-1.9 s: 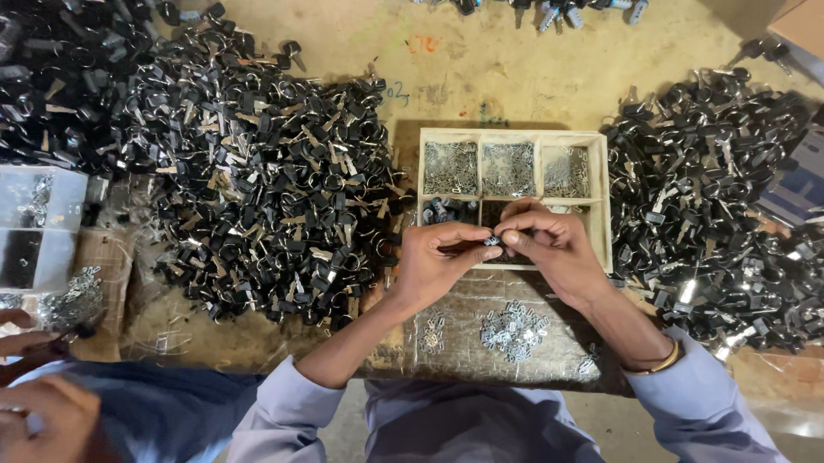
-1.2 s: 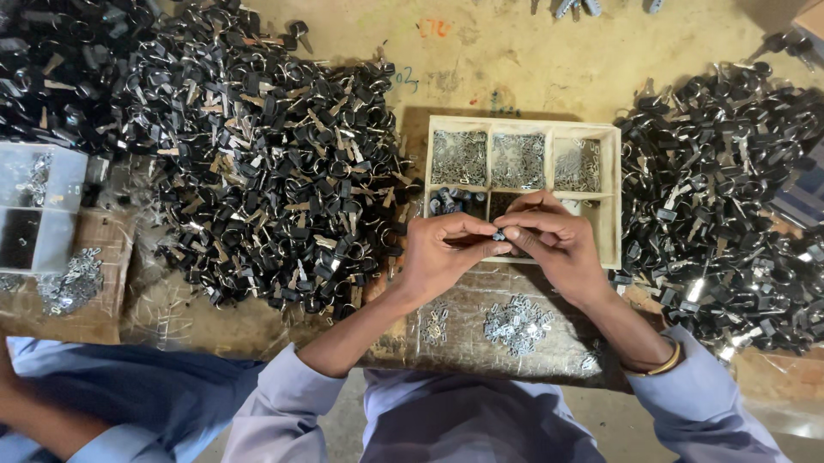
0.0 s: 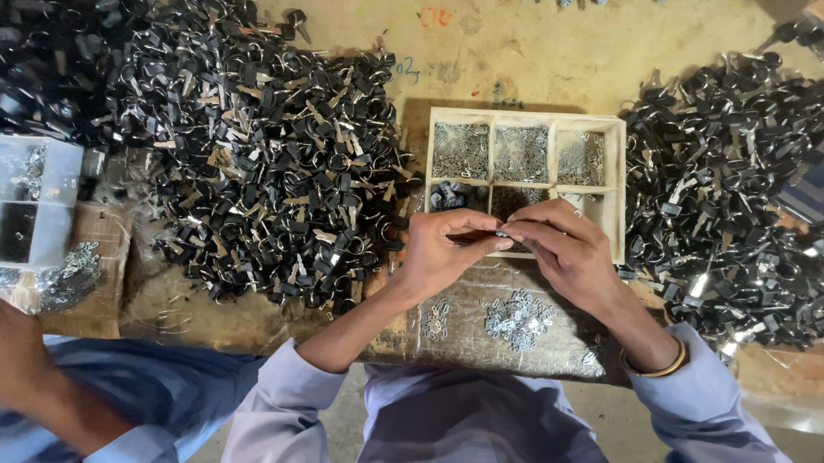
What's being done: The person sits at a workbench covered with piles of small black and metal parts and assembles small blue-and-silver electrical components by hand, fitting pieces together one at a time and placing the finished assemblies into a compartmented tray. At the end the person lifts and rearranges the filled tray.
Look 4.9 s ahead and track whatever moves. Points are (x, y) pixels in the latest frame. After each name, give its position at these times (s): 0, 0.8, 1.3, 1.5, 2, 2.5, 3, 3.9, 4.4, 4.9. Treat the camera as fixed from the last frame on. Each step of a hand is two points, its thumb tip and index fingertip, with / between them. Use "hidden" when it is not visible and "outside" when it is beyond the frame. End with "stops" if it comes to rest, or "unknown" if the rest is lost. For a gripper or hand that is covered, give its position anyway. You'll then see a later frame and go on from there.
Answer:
right hand: (518, 236)/(509, 223) (526, 226)/(525, 212) (518, 225)/(514, 216) (518, 229)/(510, 220) (525, 228)/(522, 215) (522, 232)/(515, 222) stops

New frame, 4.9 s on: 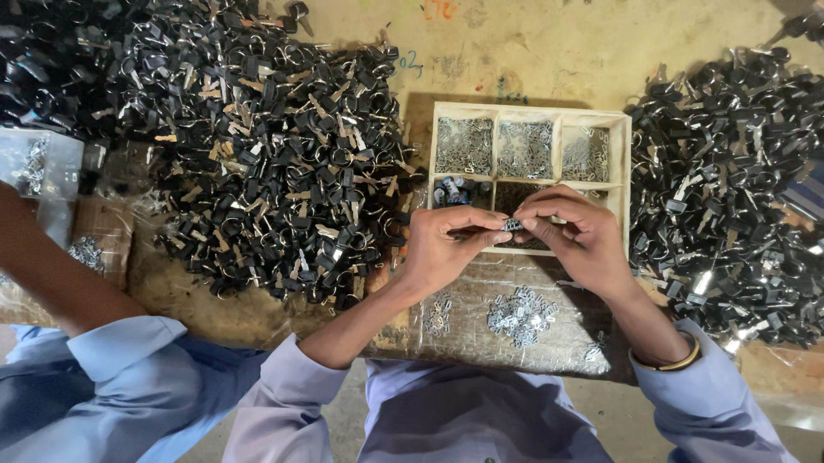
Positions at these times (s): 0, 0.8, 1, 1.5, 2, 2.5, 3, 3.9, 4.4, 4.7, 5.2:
blue and silver lock cylinder: (511, 224) (513, 218) (512, 214) (476, 320) (478, 373) (475, 365) (478, 360) (493, 362) (498, 365) (499, 364) (507, 368)
left hand: (501, 234)/(501, 222) (501, 231)/(501, 217) (502, 227)/(500, 213) (466, 331)/(460, 321) (470, 383)/(466, 363) (471, 376)/(465, 360) (473, 373)/(468, 357) (480, 374)/(482, 364) (491, 378)/(487, 361) (491, 376)/(488, 359) (489, 378)/(493, 368)
right hand: (528, 222)/(520, 213) (581, 253)/(581, 239) (591, 291)/(591, 274) (586, 345)/(601, 332) (554, 376)/(579, 338) (550, 384)/(572, 353) (539, 398)/(543, 387) (507, 385)/(505, 368) (551, 371)/(558, 358) (510, 381)/(518, 370) (513, 384)/(521, 374)

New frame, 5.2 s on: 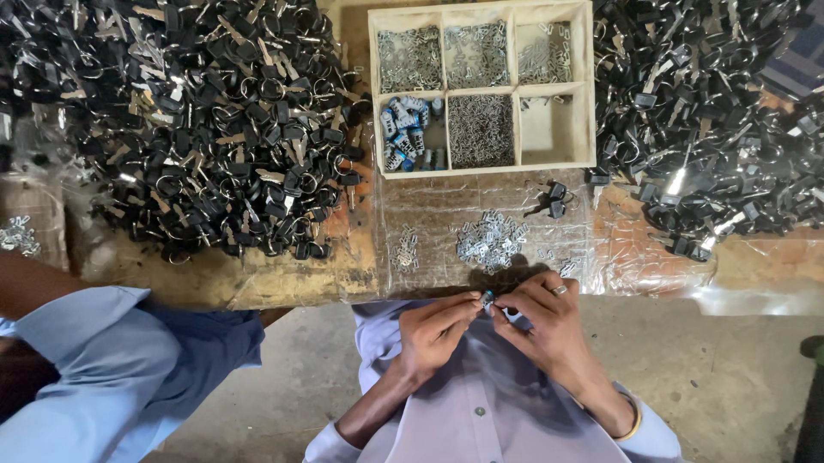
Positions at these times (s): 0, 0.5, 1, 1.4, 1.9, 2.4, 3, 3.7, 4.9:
blue and silver lock cylinder: (487, 300) (475, 299) (473, 296) (474, 295) (482, 302) (471, 294) (473, 292) (463, 294) (460, 293)
left hand: (470, 312)/(473, 302) (468, 313)/(463, 298) (469, 311)/(460, 296) (469, 309)/(461, 293) (476, 317)/(470, 303) (466, 310)/(457, 296) (464, 305)/(459, 291) (455, 308)/(450, 294) (454, 309)/(446, 296)
right hand: (494, 314)/(501, 303) (517, 302)/(540, 270) (524, 311)/(526, 300) (492, 305)/(490, 295) (504, 309)/(502, 289) (523, 309)/(518, 297) (487, 304)/(487, 284) (496, 307)/(504, 285) (488, 305)/(489, 284)

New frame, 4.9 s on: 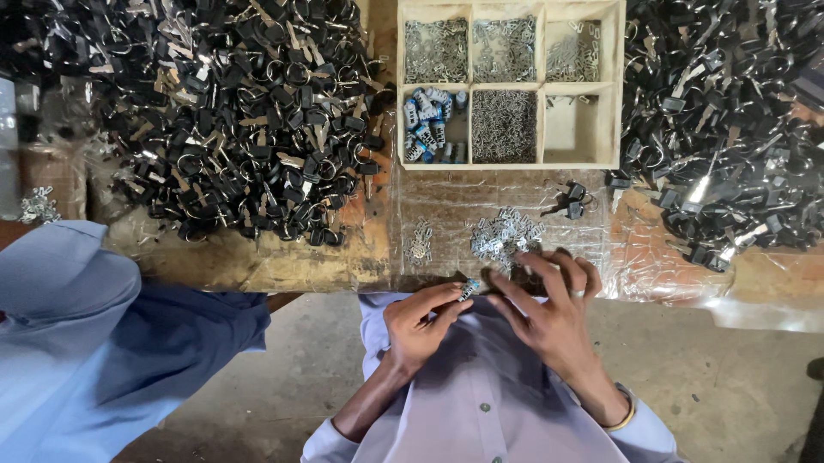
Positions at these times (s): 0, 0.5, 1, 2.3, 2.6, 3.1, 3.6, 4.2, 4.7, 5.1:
blue and silver lock cylinder: (469, 289) (468, 287) (469, 287) (433, 279) (457, 277) (468, 283) (485, 298) (481, 281) (471, 283) hidden
black-headed keys on a ring: (572, 199) (572, 199) (572, 199) (572, 199) (572, 199) (572, 199) (572, 199) (507, 287) (491, 290) hidden
left hand: (462, 305)/(454, 291) (464, 303)/(454, 286) (464, 299)/(456, 286) (429, 293)/(421, 281) (454, 294)/(446, 282) (457, 300)/(456, 292) (484, 303)/(485, 289) (470, 276)/(456, 272) (464, 279)/(427, 278) (474, 293)/(440, 286)
right hand: (496, 302)/(499, 282) (510, 282)/(511, 276) (483, 300)/(487, 292) (464, 301)/(466, 292) (485, 288)/(487, 277) (476, 302)/(479, 278) (514, 259)/(516, 236) (498, 284)/(501, 270) (492, 290)/(490, 282) (501, 314)/(505, 307)

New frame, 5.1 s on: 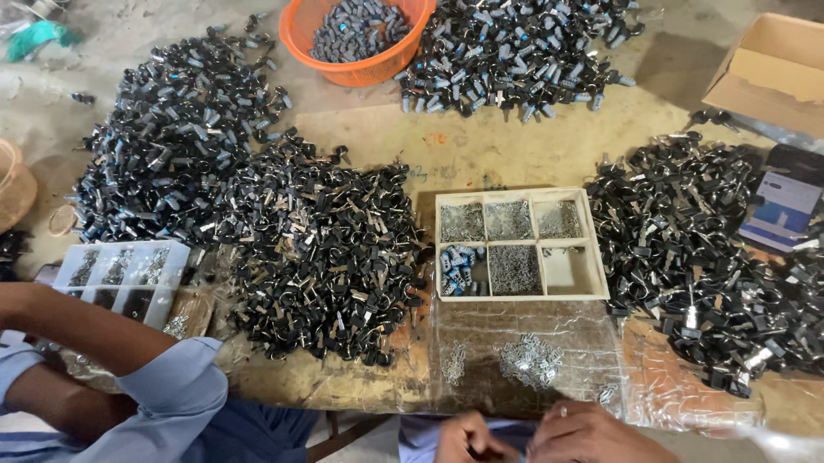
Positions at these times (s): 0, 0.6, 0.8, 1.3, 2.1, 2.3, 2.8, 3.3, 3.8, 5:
blue and silver lock cylinder: hidden hidden hidden hidden (511, 278) (517, 276) (515, 278) (511, 285) (512, 290) (515, 297)
black-headed keys on a ring: hidden hidden hidden (694, 338) (590, 328) (584, 332) (584, 332) (584, 332) hidden hidden
left hand: (516, 439)/(481, 430) (509, 458)/(503, 451) (499, 398)/(499, 392) (471, 272)/(486, 246) (513, 286)/(515, 272) (513, 288)/(515, 270) (511, 290)/(510, 269) (509, 296)/(507, 276) (513, 299)/(508, 282) (516, 304)/(511, 291)
right hand: outside/(551, 459) (673, 328)/(675, 302) (672, 328)/(676, 297) (684, 332)/(693, 321) (601, 340)/(597, 327) (585, 313)/(580, 301) (540, 292)/(538, 280) (535, 286)/(535, 275) (527, 290)/(517, 282) (527, 300)/(521, 286)

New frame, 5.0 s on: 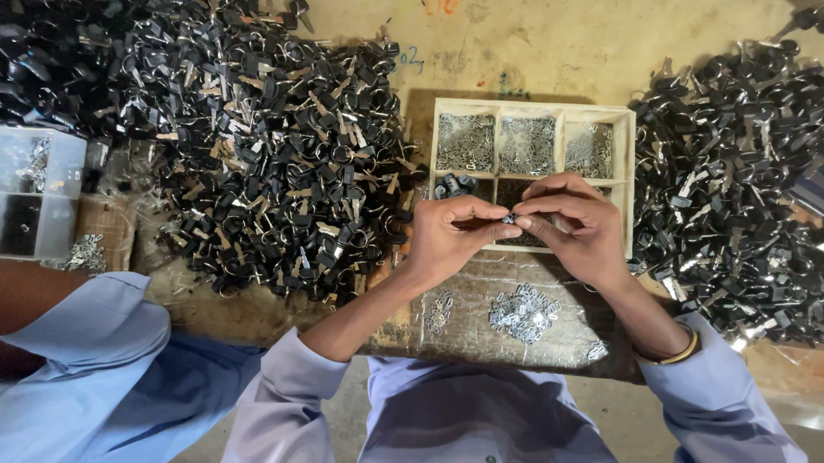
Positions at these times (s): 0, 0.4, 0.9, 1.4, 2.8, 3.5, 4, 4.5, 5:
right hand: (521, 223)/(519, 208) (522, 223)/(516, 214) (523, 223)/(519, 214) (533, 220)/(532, 203) (521, 224)/(517, 213) (523, 220)/(515, 210) (530, 223)/(517, 210) (535, 219)/(523, 200) (543, 211)/(531, 194)

